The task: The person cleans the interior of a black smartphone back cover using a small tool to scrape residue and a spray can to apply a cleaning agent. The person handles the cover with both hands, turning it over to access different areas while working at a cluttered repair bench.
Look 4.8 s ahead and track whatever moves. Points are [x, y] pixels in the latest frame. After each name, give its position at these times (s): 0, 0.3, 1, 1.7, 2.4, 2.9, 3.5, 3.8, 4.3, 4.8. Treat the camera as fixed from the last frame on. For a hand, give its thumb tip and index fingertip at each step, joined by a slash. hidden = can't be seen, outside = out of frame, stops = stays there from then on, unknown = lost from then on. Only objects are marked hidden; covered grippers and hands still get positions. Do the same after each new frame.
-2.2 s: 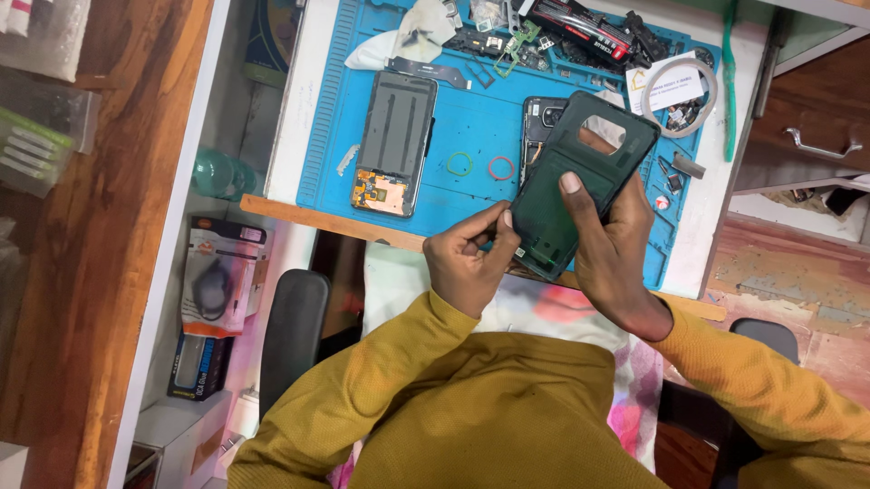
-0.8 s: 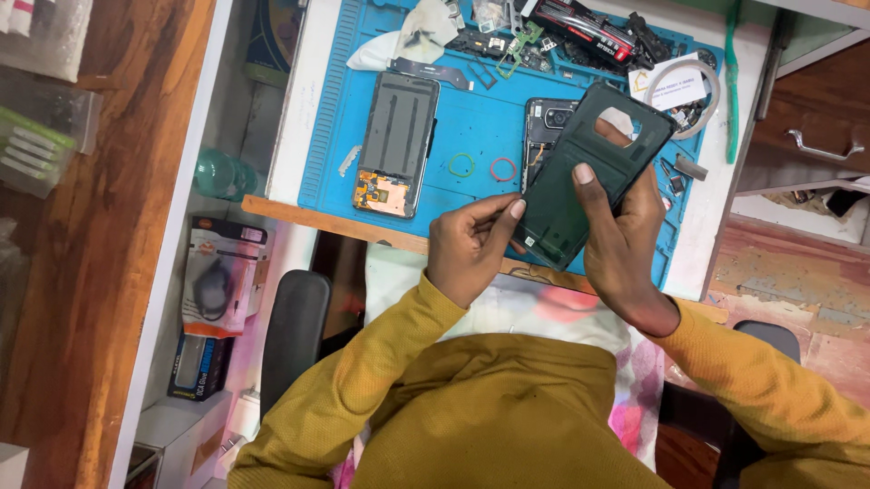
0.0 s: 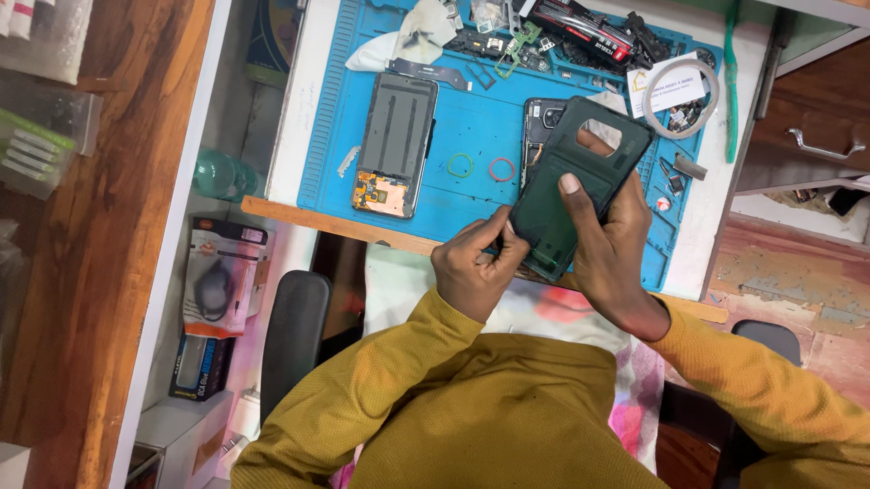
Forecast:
black smartphone back cover: [578, 189] [578, 189] [587, 178] [578, 187] [610, 161] [592, 173] stops
left hand: [511, 226]/[506, 203] [511, 226]/[506, 200] [515, 215]/[509, 201] [510, 226]/[503, 208] [510, 205]/[507, 189] [515, 207]/[512, 199] [512, 216]/[512, 199] [511, 216]/[510, 192] [508, 212]/[508, 201] [513, 204]/[515, 196]
right hand: [568, 179]/[581, 137] [567, 181]/[581, 140] [577, 169]/[592, 128] [568, 177]/[582, 136] [605, 153]/[622, 108] [581, 171]/[598, 127] stops

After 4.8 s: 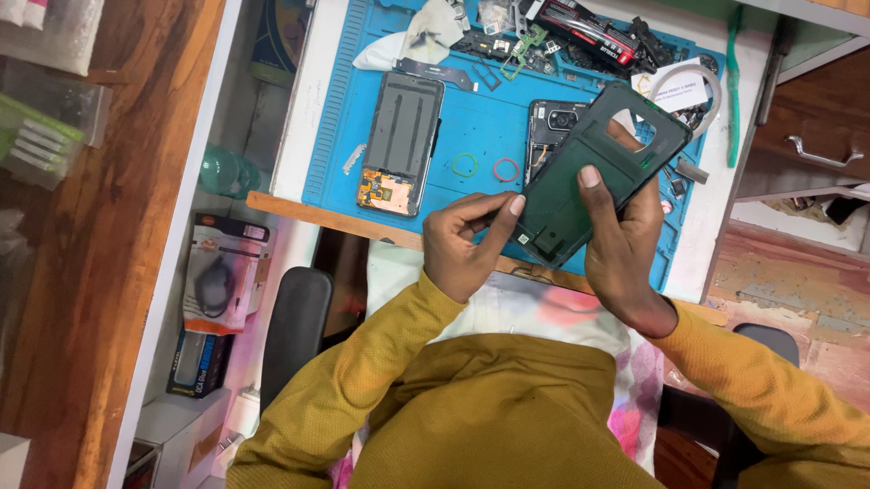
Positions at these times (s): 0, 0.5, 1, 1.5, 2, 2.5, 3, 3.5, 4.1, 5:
black smartphone back cover: [598, 174] [594, 181] [595, 181] [597, 179] [607, 173] [602, 177] [596, 178] [588, 180] [587, 179] [574, 188]
left hand: [517, 206]/[520, 198] [514, 218]/[514, 201] [516, 228]/[516, 203] [517, 227]/[518, 198] [510, 231]/[542, 203] [519, 235]/[530, 206] [519, 238]/[526, 209] [527, 221]/[512, 196] [520, 216]/[521, 199] [516, 224]/[505, 207]
right hand: [589, 177]/[607, 131] [582, 180]/[602, 134] [587, 178]/[603, 132] [588, 175]/[607, 131] [602, 161]/[606, 119] [598, 163]/[603, 120] [594, 166]/[595, 124] [582, 171]/[593, 124] [576, 171]/[587, 129] [562, 181]/[577, 139]

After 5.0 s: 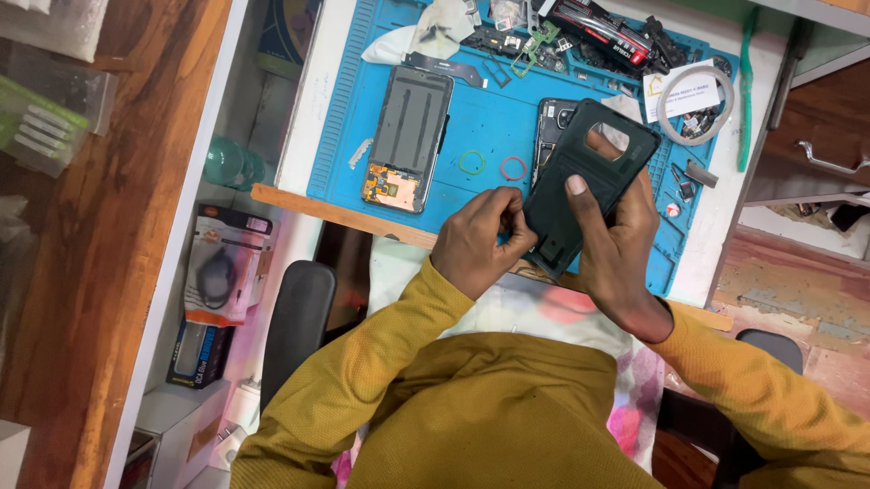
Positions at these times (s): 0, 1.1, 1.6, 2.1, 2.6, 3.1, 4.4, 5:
black smartphone back cover: [586, 189] [504, 183] [536, 227] [536, 230] [507, 209] [500, 203] [495, 194] [510, 218]
left hand: [525, 223]/[515, 206] [515, 209]/[512, 181] [542, 247]/[512, 225] [537, 237]/[510, 242] [531, 214]/[515, 223] [521, 214]/[505, 216] [523, 229]/[486, 135] [525, 289]/[519, 171]
right hand: [574, 182]/[591, 140] [556, 202]/[547, 210] [562, 199]/[545, 208] [556, 203]/[544, 220] [558, 207]/[544, 211] [589, 183]/[583, 192] [596, 182]/[586, 184] [559, 204]/[556, 185]

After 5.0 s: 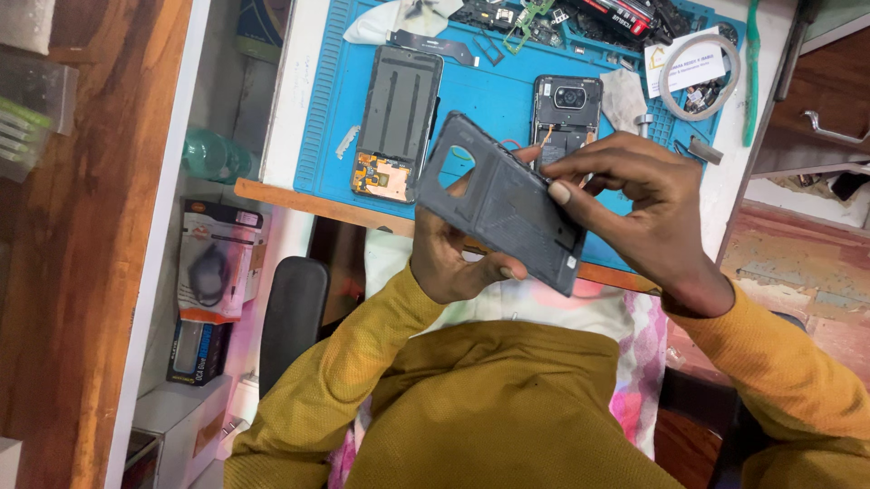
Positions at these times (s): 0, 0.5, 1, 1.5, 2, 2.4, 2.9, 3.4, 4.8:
black smartphone back cover: [504, 204] [520, 214] [520, 212] [517, 215] [523, 234] [546, 254] [546, 261] [516, 248] [427, 213]
left hand: [522, 282]/[513, 152] [538, 266]/[537, 184] [542, 268]/[539, 186] [510, 259]/[533, 203] [499, 254]/[550, 214] [546, 285]/[576, 209] [554, 281]/[572, 191] [518, 232]/[560, 208] [391, 141]/[443, 111]
right hand: [556, 187]/[554, 166] [554, 196]/[553, 189] [552, 198]/[548, 181] [578, 172]/[571, 178] [607, 157]/[587, 149] [594, 173]/[588, 171] [588, 180]/[586, 165] [573, 175]/[572, 159] [640, 153]/[657, 118]

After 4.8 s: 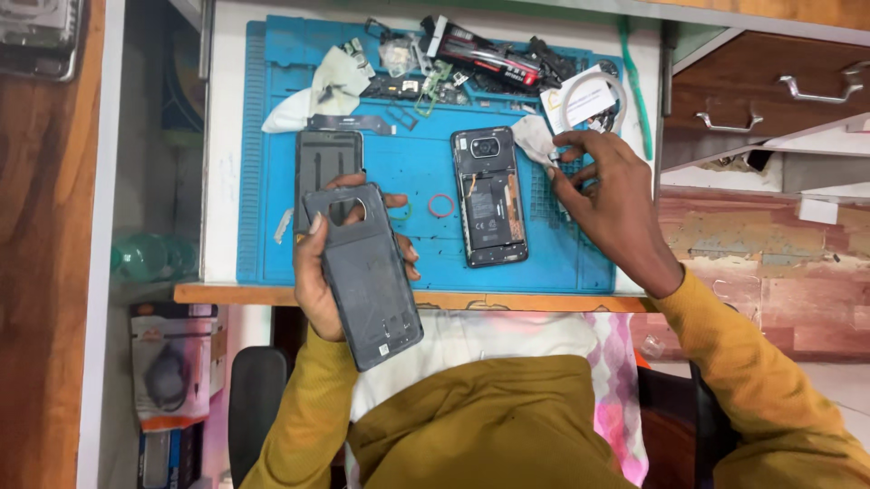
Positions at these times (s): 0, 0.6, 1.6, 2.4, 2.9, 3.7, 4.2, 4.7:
black smartphone back cover: [364, 276] [397, 288] [441, 279] [444, 273] [441, 276] stops
left hand: [314, 218]/[361, 178] [349, 223]/[414, 171] [422, 239]/[473, 199] [447, 238]/[454, 205] [446, 240]/[453, 208] [447, 245]/[456, 218] stops
right hand: [553, 178]/[560, 145] [724, 55]/[745, 9] [492, 200]/[489, 184] [470, 207]/[466, 191] [470, 210]/[463, 196] [471, 218]/[462, 201] [469, 212]/[465, 199] [472, 218]/[462, 201]

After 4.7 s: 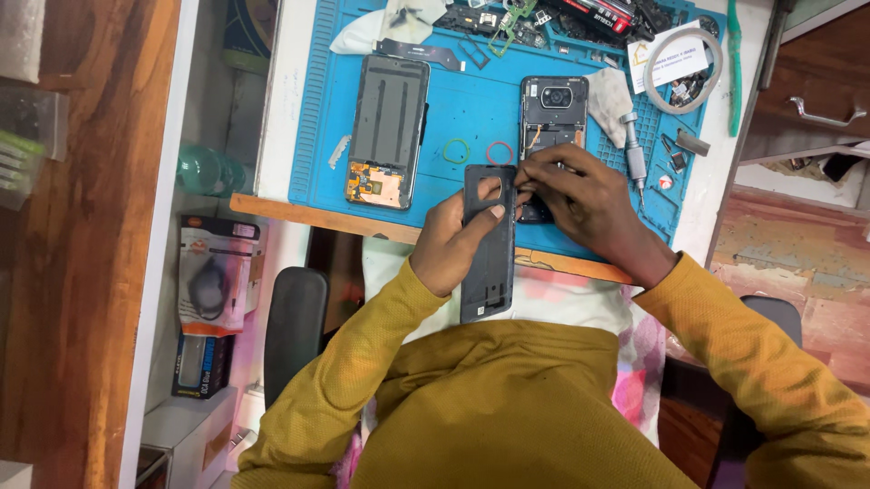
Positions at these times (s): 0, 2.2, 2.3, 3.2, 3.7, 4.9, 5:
black smartphone back cover: [488, 243] [453, 221] [455, 230] [550, 321] [532, 294] [529, 268] [525, 266]
yellow spray can: hidden hidden outside [685, 284] [694, 292] [658, 301] [658, 307]
small dark scraper blade: [518, 175] hidden hidden [809, 227] [787, 159] hidden hidden
left hand: [496, 210]/[509, 184] [427, 163]/[465, 95] [437, 171]/[472, 88] [583, 260]/[602, 131] [567, 230]/[604, 160] [547, 218]/[584, 183] [541, 211]/[574, 172]

